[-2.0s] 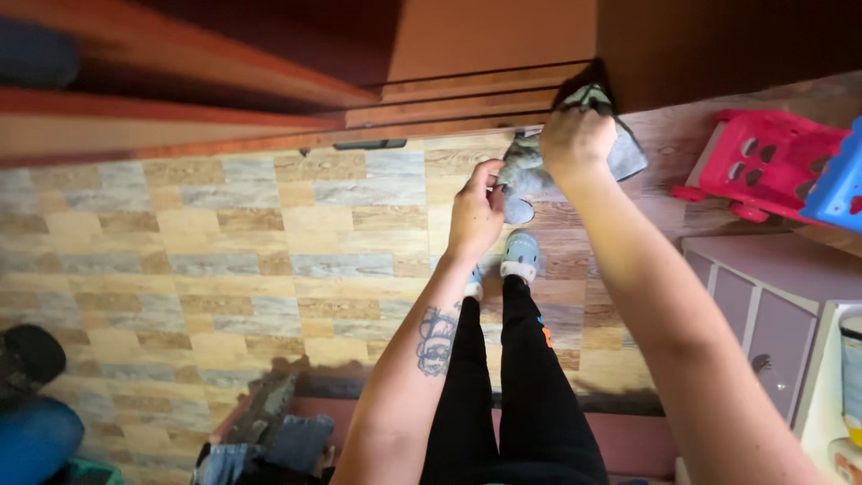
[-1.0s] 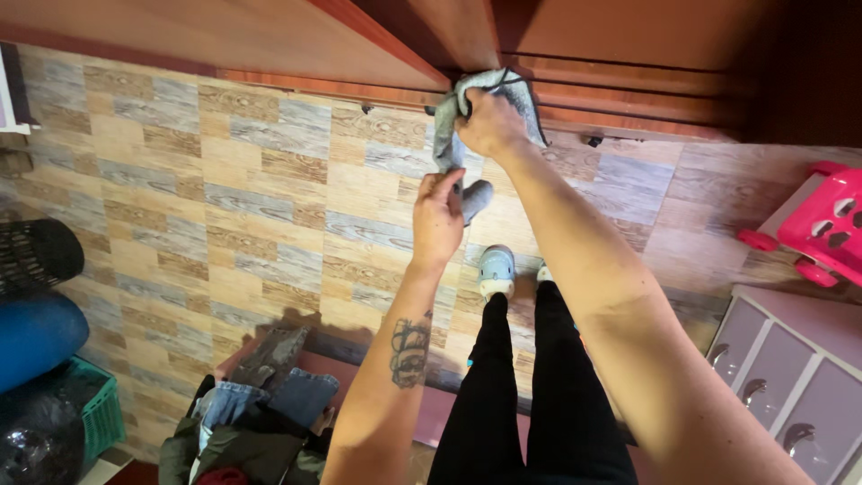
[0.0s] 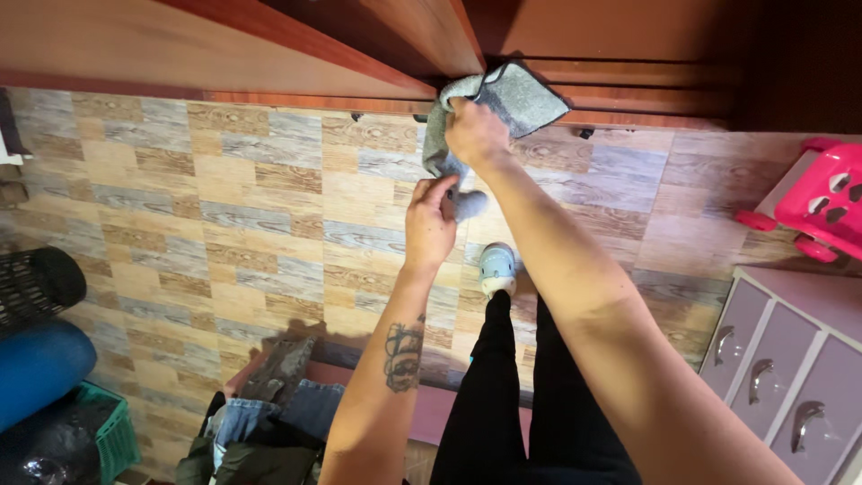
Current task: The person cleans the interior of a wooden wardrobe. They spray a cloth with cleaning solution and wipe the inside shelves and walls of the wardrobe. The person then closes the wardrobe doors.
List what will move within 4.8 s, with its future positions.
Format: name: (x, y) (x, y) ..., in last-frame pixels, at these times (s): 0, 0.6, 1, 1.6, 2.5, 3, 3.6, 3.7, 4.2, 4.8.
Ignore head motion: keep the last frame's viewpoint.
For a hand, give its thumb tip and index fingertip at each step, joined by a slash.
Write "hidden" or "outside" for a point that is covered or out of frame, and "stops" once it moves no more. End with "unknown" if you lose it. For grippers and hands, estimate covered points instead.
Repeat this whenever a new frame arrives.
gray-green cleaning cloth: (496, 108) (634, 118) (685, 140) (600, 155) (464, 142) (607, 188) (670, 202) (669, 206) (703, 212) (698, 212)
left hand: (444, 198)/(454, 178) (556, 201)/(573, 185) (612, 211)/(635, 192) (537, 210)/(544, 179) (467, 205)/(465, 170) (579, 216)/(594, 186) (640, 222)/(666, 187) (647, 222)/(675, 188) (616, 235)/(637, 198) (628, 228)/(647, 197)
right hand: (453, 118)/(454, 114) (620, 136)/(615, 135) (691, 151)/(695, 145) (629, 161)/(644, 160) (473, 138)/(468, 128) (632, 162)/(632, 166) (694, 161)/(717, 120) (688, 159)/(711, 120) (661, 186)/(677, 166) (669, 198)/(680, 203)

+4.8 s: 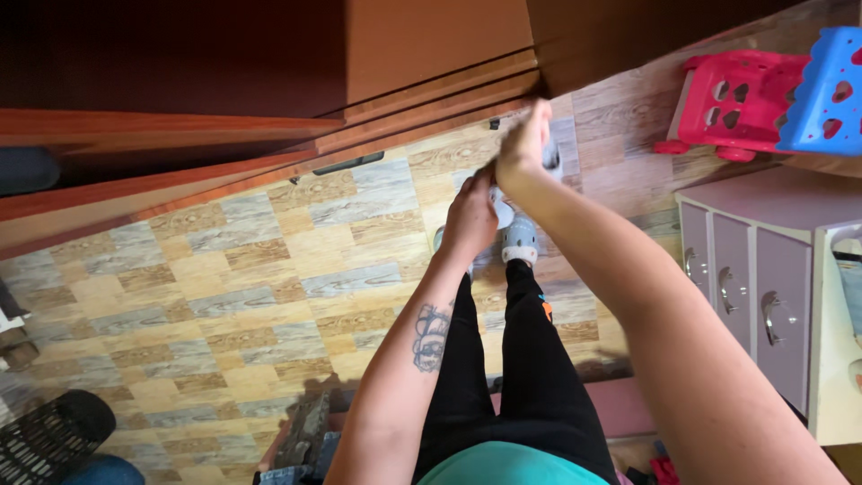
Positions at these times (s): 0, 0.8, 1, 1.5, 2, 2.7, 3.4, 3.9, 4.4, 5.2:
gray-green cleaning cloth: (545, 162) (491, 141) (506, 193) (490, 163) (477, 198) (349, 228) (332, 329) (338, 410) outside outside
wooden sliding wardrobe door with black handle: (155, 133) (155, 133) (155, 133) (155, 133) (155, 133) (155, 133) (155, 133) (155, 133) (155, 133) outside
left hand: (484, 200)/(489, 167) (494, 189)/(497, 158) (487, 193)/(490, 162) (477, 201)/(469, 162) (457, 220)/(445, 185) (348, 278)/(333, 258) (276, 322)/(300, 305) (285, 418)/(278, 410) outside outside
right hand: (524, 157)/(535, 157) (515, 130)/(518, 88) (512, 173)/(527, 149) (510, 146)/(521, 124) (492, 178)/(503, 165) (382, 219)/(370, 209) (339, 320)/(321, 290) (378, 417)/(338, 406) outside outside

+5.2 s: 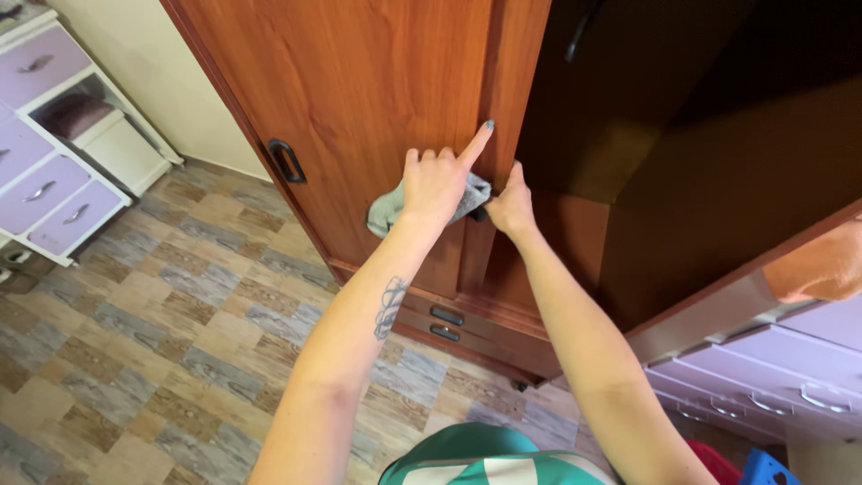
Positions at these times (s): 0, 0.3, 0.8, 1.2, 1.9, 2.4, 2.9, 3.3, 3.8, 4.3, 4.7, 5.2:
gray-green cleaning cloth: (418, 206) (458, 215) (455, 211) (464, 216) (510, 231) (602, 264) (638, 302) (662, 316) (671, 319) (666, 288) (674, 280) (667, 317)
wooden sliding wardrobe door with black handle: (506, 121) (511, 123) (518, 130) (524, 131) (540, 121) (595, 142) (587, 158) (579, 162) (574, 156) (601, 149) (602, 125) (587, 141)
left hand: (448, 168)/(488, 121) (452, 173)/(484, 127) (447, 170)/(487, 124) (450, 171)/(483, 124) (487, 200)/(513, 133) (588, 227)/(609, 204) (635, 267)/(652, 242) (663, 284)/(670, 256) (678, 290)/(687, 258) (662, 248)/(688, 228) (666, 242)/(697, 217) (673, 278)/(681, 248)
right hand: (476, 192)/(504, 160) (480, 188)/(512, 173) (500, 190)/(524, 170) (508, 187)/(529, 166) (581, 109)/(592, 120) (731, 134)/(734, 146) outside outside (833, 246)/(856, 225) outside outside outside

